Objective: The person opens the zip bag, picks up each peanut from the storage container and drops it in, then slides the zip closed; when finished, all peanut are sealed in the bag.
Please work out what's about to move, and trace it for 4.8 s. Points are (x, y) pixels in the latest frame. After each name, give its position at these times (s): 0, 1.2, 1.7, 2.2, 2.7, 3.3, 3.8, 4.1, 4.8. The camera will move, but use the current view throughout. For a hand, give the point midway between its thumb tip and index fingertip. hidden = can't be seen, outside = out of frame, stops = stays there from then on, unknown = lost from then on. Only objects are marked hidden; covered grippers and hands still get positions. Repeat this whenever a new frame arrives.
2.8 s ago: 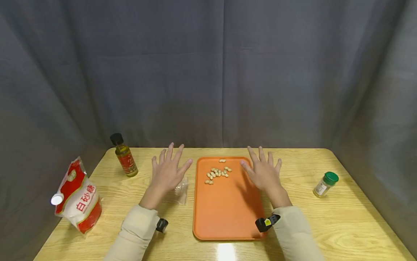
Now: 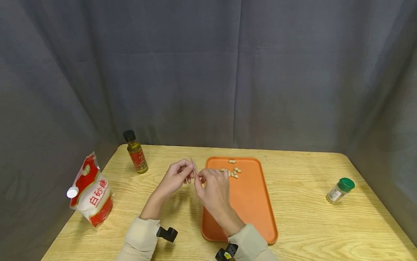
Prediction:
clear plastic zip bag: (194, 176) (193, 182) (192, 188) (193, 183) stops
peanut in shell: (217, 182) (217, 182) (217, 182) (217, 182) (217, 182) (217, 182) (215, 182) (216, 181) (207, 165)
left hand: (195, 166) (193, 171) (179, 172) (191, 169) (200, 175) stops
right hand: (199, 174) (197, 172) (205, 172) (204, 171) (203, 170) (214, 172) (218, 179) (219, 178) (206, 164)

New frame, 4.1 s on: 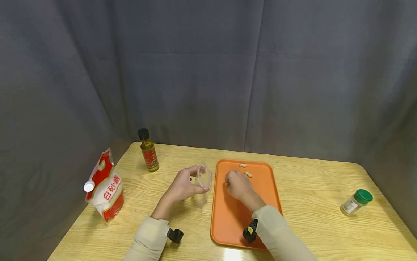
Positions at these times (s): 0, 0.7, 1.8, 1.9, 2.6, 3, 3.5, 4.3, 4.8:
peanut in shell: (226, 184) (218, 167) (208, 172) (208, 172) hidden hidden hidden hidden hidden
peanut in shell: hidden hidden hidden hidden hidden (226, 179) (226, 180) (221, 164) (205, 169)
right hand: (229, 181) (218, 166) (203, 170) (203, 170) (225, 170) (227, 176) (227, 177) (218, 162) (204, 165)

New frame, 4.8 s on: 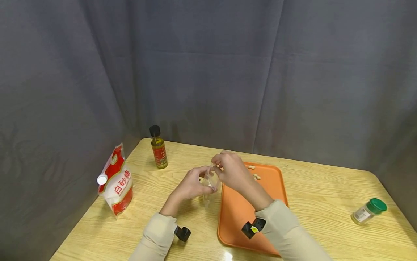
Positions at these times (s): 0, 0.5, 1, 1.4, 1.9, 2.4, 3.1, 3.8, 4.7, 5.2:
peanut in shell: hidden hidden hidden hidden (239, 179) (241, 178) (228, 167) (211, 170) hidden hidden
right hand: (214, 165) (212, 167) (233, 167) (241, 171) (239, 178) (241, 175) (231, 166) (211, 167) (225, 163) (241, 174)

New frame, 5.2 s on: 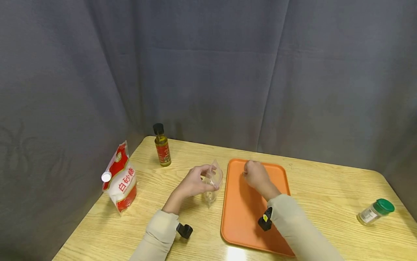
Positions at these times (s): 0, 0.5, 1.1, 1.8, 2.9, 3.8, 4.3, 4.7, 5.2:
peanut in shell: hidden (245, 176) (246, 173) (224, 163) (218, 166) hidden hidden hidden hidden
peanut in shell: hidden hidden hidden hidden hidden (252, 176) (250, 177) (248, 170) (223, 161)
right hand: (245, 172) (244, 174) (246, 171) (223, 161) (217, 163) (253, 175) (249, 176) (249, 169) (223, 161)

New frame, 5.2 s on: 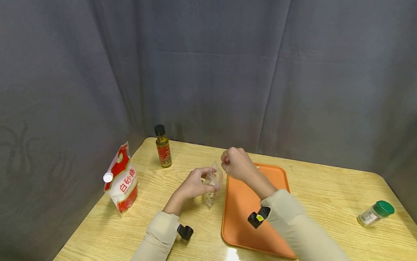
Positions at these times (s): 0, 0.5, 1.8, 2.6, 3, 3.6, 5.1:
peanut in shell: (223, 162) (215, 168) hidden hidden hidden hidden hidden
peanut in shell: hidden hidden hidden (246, 172) (237, 162) (216, 168) hidden
right hand: (224, 162) (215, 167) (240, 164) (246, 168) (236, 162) (215, 164) (256, 176)

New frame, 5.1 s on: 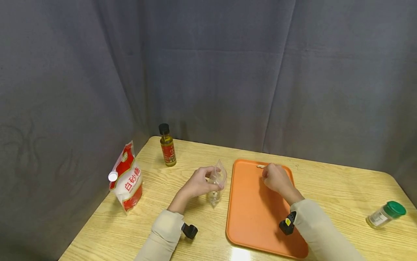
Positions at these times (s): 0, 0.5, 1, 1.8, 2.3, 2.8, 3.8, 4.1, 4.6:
peanut in shell: (264, 178) (263, 178) (258, 171) (222, 166) (220, 170) hidden hidden hidden hidden
peanut in shell: (266, 175) (266, 175) (266, 175) (266, 175) (266, 175) (266, 176) (266, 177) (266, 177) (256, 168)
right hand: (261, 176) (262, 177) (255, 169) (222, 164) (219, 166) (227, 163) (264, 175) (264, 174) (255, 168)

